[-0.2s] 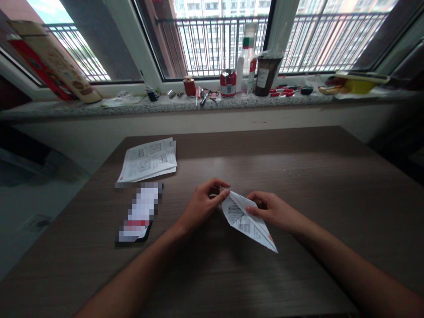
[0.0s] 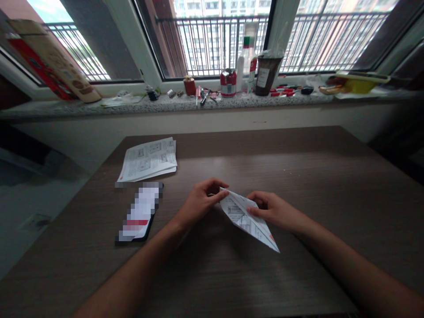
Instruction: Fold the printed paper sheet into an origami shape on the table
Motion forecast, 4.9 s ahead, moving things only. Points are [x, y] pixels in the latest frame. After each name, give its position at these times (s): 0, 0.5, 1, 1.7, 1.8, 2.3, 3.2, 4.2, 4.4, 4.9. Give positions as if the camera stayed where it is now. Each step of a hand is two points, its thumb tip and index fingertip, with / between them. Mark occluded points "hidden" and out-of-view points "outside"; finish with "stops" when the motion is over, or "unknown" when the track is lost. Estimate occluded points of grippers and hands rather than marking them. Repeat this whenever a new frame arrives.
folded printed paper sheet: [248, 219] [248, 220] [248, 217] [250, 222] [251, 222] [251, 221] [253, 225] [248, 227] [249, 228] [250, 224]
left hand: [229, 191]/[229, 189] [227, 191]/[228, 192] [227, 192]/[228, 188] [237, 202]/[238, 202] [237, 201]/[237, 202] [235, 203]/[232, 207] [239, 207]/[239, 209] [241, 208]/[239, 212] [242, 209]/[239, 214] [239, 207]/[236, 212]

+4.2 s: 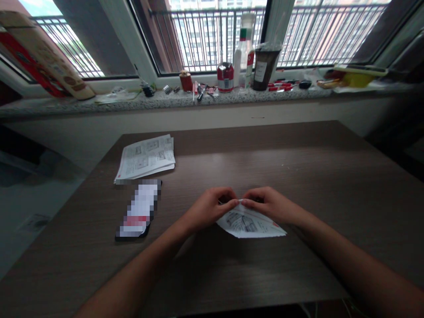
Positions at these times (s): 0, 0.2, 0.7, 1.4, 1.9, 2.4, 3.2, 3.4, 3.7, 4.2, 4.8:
folded printed paper sheet: [246, 221] [247, 222] [248, 218] [248, 210] [249, 222] [242, 218] [239, 218] [237, 215] [233, 208] [235, 211] [238, 199]
left hand: [239, 203]/[237, 207] [239, 204]/[237, 209] [237, 202]/[234, 207] [228, 198]/[230, 202] [233, 208]/[235, 208] [235, 206]/[233, 209] [238, 202]/[235, 205] [235, 198]/[232, 202] [229, 194]/[226, 198] [232, 198]/[229, 199] [228, 193]/[223, 193]
right hand: [242, 204]/[242, 209] [243, 204]/[242, 210] [245, 201]/[245, 208] [249, 195]/[250, 203] [244, 206]/[247, 212] [245, 205]/[246, 210] [245, 203]/[248, 209] [249, 200]/[252, 205] [255, 193]/[256, 199] [255, 190]/[255, 196] [249, 190]/[247, 196]

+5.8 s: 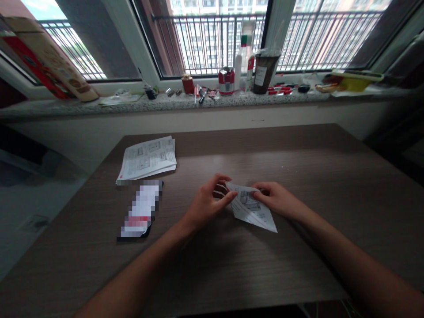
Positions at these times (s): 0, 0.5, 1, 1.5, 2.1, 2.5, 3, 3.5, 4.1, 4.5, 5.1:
folded printed paper sheet: [251, 206] [245, 202] [241, 202] [239, 205] [238, 204] [239, 205] [242, 207] stops
left hand: [237, 194]/[232, 185] [226, 194]/[224, 193] [226, 198]/[226, 195] [228, 198]/[228, 197] [228, 198]/[228, 198] [231, 199]/[234, 196] [231, 202]/[235, 200] [231, 202]/[234, 200] [231, 202]/[234, 201] [234, 205]/[237, 201] [237, 210]/[239, 205]
right hand: [251, 193]/[249, 199] [251, 195]/[247, 194] [247, 195]/[243, 195] [244, 197]/[240, 197] [242, 200]/[240, 194] [247, 203]/[241, 196] [251, 198]/[246, 198] [253, 201]/[243, 196] [257, 200]/[251, 194] [259, 201]/[249, 195] [252, 200]/[251, 201]

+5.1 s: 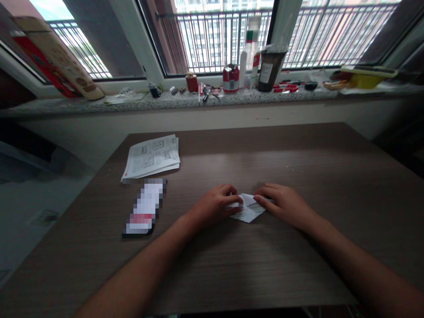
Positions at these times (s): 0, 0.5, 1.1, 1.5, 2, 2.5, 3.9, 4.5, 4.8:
left hand: [240, 210]/[243, 204] [240, 207]/[243, 204] [241, 206]/[241, 196] [244, 207]/[243, 194] [243, 205]/[244, 197] [244, 208]/[243, 201] [242, 197]/[239, 196] stops
right hand: [256, 200]/[255, 201] [256, 202]/[254, 201] [258, 196]/[253, 196] [260, 195]/[255, 189] [261, 190]/[259, 191] [259, 193]/[257, 192] [264, 184]/[262, 187] [262, 186]/[257, 189] [263, 185]/[256, 189]

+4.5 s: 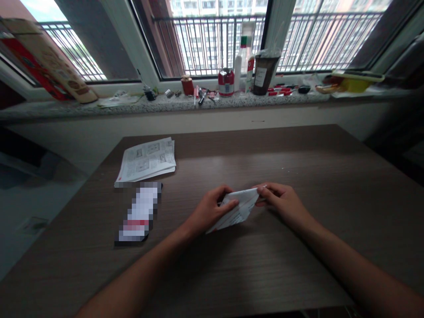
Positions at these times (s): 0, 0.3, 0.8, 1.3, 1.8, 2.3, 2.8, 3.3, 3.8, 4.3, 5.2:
folded printed paper sheet: [239, 206] [239, 205] [239, 206] [242, 214] [243, 220] [239, 216] [241, 222] [243, 225] [242, 222] [238, 211] [246, 206]
left hand: [238, 201]/[236, 199] [238, 201]/[235, 200] [237, 203]/[235, 200] [241, 211]/[241, 207] [244, 216]/[242, 211] [240, 204]/[239, 210] [243, 210]/[239, 216] [245, 210]/[241, 216] [241, 208]/[238, 215] [234, 200]/[234, 198] [248, 229]/[249, 201]
right hand: [258, 189]/[253, 192] [259, 188]/[252, 192] [255, 192]/[251, 198] [251, 200]/[252, 206] [250, 209]/[251, 214] [249, 205]/[252, 211] [246, 211]/[248, 217] [244, 211]/[248, 218] [249, 211]/[255, 220] [251, 203]/[254, 211] [249, 214]/[242, 190]

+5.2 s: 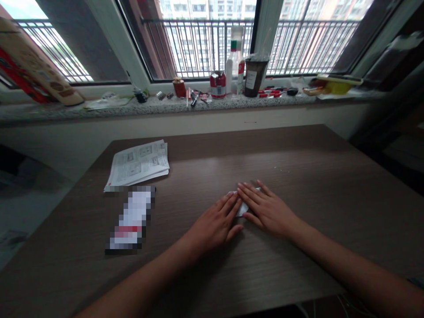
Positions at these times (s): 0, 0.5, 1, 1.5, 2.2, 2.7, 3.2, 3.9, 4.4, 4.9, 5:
folded printed paper sheet: [241, 206] [241, 203] [239, 203] [240, 208] [239, 198] [239, 198] [240, 197] [243, 197] [242, 196] stops
right hand: [244, 214]/[236, 190] [251, 210]/[246, 186] [257, 202]/[254, 179] [251, 216]/[240, 199] [258, 207]/[247, 193] [254, 217]/[244, 196] [254, 217]/[246, 191] [260, 212]/[255, 186] [266, 201]/[266, 175] [249, 205]/[240, 186] [249, 205]/[240, 186]

